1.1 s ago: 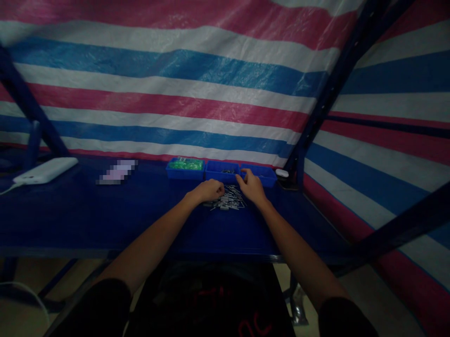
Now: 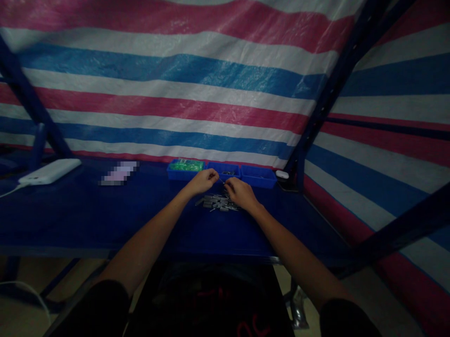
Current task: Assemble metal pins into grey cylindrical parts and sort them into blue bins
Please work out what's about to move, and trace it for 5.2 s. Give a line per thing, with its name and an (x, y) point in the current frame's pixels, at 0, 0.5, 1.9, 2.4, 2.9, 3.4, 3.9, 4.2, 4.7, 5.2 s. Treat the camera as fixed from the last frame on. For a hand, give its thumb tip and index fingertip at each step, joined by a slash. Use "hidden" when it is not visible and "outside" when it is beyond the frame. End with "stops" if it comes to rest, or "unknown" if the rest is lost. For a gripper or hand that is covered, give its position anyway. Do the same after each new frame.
thin metal pin: hidden hidden hidden hidden hidden hidden hidden (219, 187) (226, 179) hidden
left hand: (217, 178)/(218, 180) (218, 180)/(222, 182) (212, 194)/(215, 193) (217, 184)/(219, 186) (222, 180)/(221, 181) (219, 193)/(220, 188) (216, 195)/(219, 194) (214, 186)/(215, 190) (223, 180)/(224, 181) (222, 195)/(225, 193)
right hand: (226, 186)/(225, 186) (228, 187)/(225, 187) (257, 172)/(263, 169) (224, 189)/(223, 185) (229, 182)/(228, 186) (257, 171)/(263, 171) (233, 180)/(235, 179) (225, 189)/(226, 183) (228, 181)/(228, 186) (252, 172)/(259, 172)

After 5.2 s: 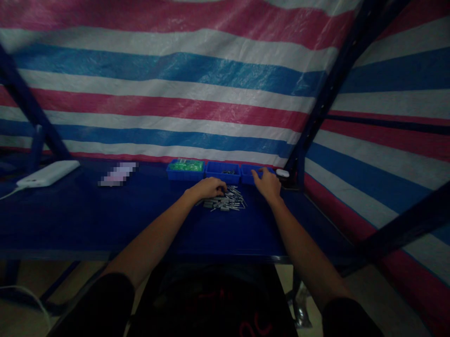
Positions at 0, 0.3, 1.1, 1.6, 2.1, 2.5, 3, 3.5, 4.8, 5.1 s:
left hand: (222, 195)/(225, 193) (224, 192)/(225, 194) (221, 180)/(221, 185) (221, 178)/(218, 184) (220, 178)/(216, 185) (224, 178)/(224, 181) (222, 189)/(224, 189) (221, 178)/(220, 185) (225, 191)/(226, 190) (223, 182)/(224, 185)
right hand: (252, 170)/(259, 171) (234, 177)/(237, 180) (229, 183)/(229, 184) (229, 181)/(231, 185) (232, 178)/(233, 184) (229, 179)/(233, 187) (252, 173)/(258, 174) (230, 184)/(230, 184) stops

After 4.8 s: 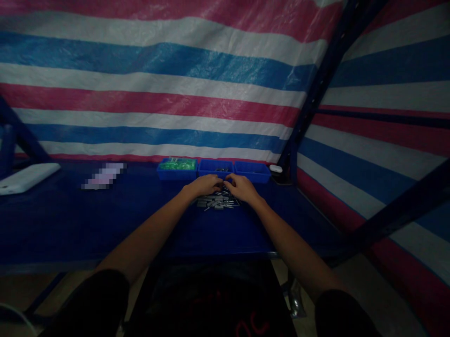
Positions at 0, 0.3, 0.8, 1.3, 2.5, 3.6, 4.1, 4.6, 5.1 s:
thin metal pin: hidden (221, 182) (224, 179) (224, 180) (236, 165) hidden hidden hidden hidden
left hand: (219, 189)/(221, 188) (217, 181)/(218, 183) (219, 180)/(223, 181) (219, 182)/(222, 184) (219, 183)/(221, 176) (218, 183)/(217, 183) (217, 191)/(220, 191) (212, 175)/(213, 179) (217, 176)/(218, 174)
right hand: (226, 183)/(225, 180) (224, 184)/(224, 182) (227, 180)/(226, 181) (225, 180)/(227, 183) (237, 167)/(238, 171) (224, 181)/(224, 183) (251, 164)/(256, 166) (223, 180)/(222, 177) (228, 176)/(226, 179)

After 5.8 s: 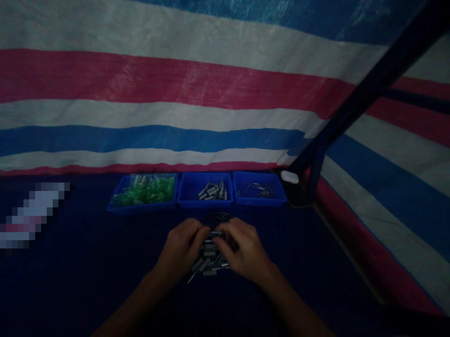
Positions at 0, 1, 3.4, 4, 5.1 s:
left hand: (205, 228)/(202, 242) (207, 237)/(212, 234) outside (196, 241)/(199, 239) (207, 231)/(204, 231)
right hand: (216, 239)/(215, 236) (251, 197)/(257, 185) (228, 222)/(229, 221) (230, 218)/(229, 221) (240, 204)/(238, 201)

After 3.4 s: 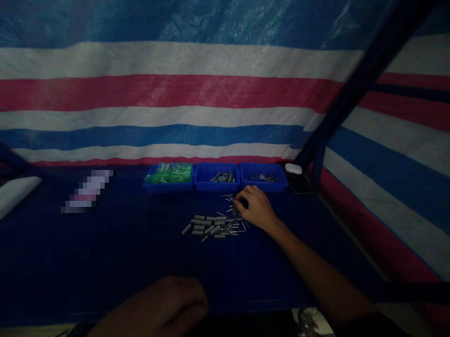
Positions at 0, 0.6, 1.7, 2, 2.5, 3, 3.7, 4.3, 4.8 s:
thin metal pin: hidden hidden (224, 200) (230, 197) (222, 195) (252, 170) hidden hidden hidden
thin metal pin: hidden hidden hidden hidden hidden (227, 197) (219, 198) (222, 196) (255, 171)
left hand: (189, 312)/(195, 319) (209, 209)/(211, 211) (217, 203)/(215, 206) (227, 203)/(228, 202) (213, 193)/(218, 195) (225, 204)/(223, 201) (213, 194)/(216, 198) (215, 195)/(221, 195) (227, 211)/(228, 206)
right hand: (235, 201)/(236, 201) (237, 199)/(236, 202) (244, 181)/(243, 181) (252, 182)/(254, 176) (227, 199)/(226, 198) (259, 175)/(259, 175) (224, 204)/(222, 202) (229, 197)/(226, 199) (257, 175)/(262, 173)

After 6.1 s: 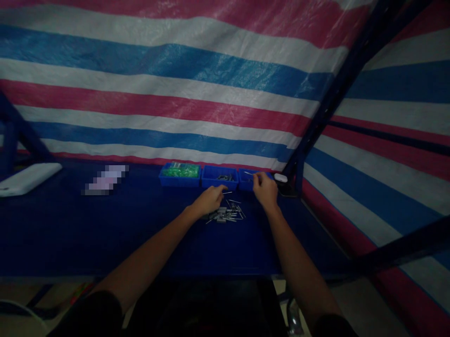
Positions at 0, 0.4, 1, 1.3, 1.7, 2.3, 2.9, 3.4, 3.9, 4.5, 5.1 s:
thin metal pin: hidden hidden hidden hidden hidden hidden (228, 192) (258, 172) hidden hidden hidden
left hand: (222, 195)/(228, 192) (221, 196)/(223, 199) (225, 197)/(223, 192) (227, 198)/(224, 198) (223, 189)/(224, 191) (228, 199)/(228, 194) (223, 190)/(224, 196) (229, 203)/(235, 203) (222, 204)/(228, 200) (223, 188)/(222, 193) (214, 201)/(216, 201)
right hand: (253, 177)/(254, 176) (231, 190)/(231, 186) (255, 175)/(257, 175) (241, 184)/(242, 180) (232, 191)/(229, 190) (261, 174)/(266, 173) (232, 195)/(231, 194) (258, 174)/(259, 175) (230, 189)/(233, 179) (228, 195)/(227, 195) (231, 193)/(230, 193)

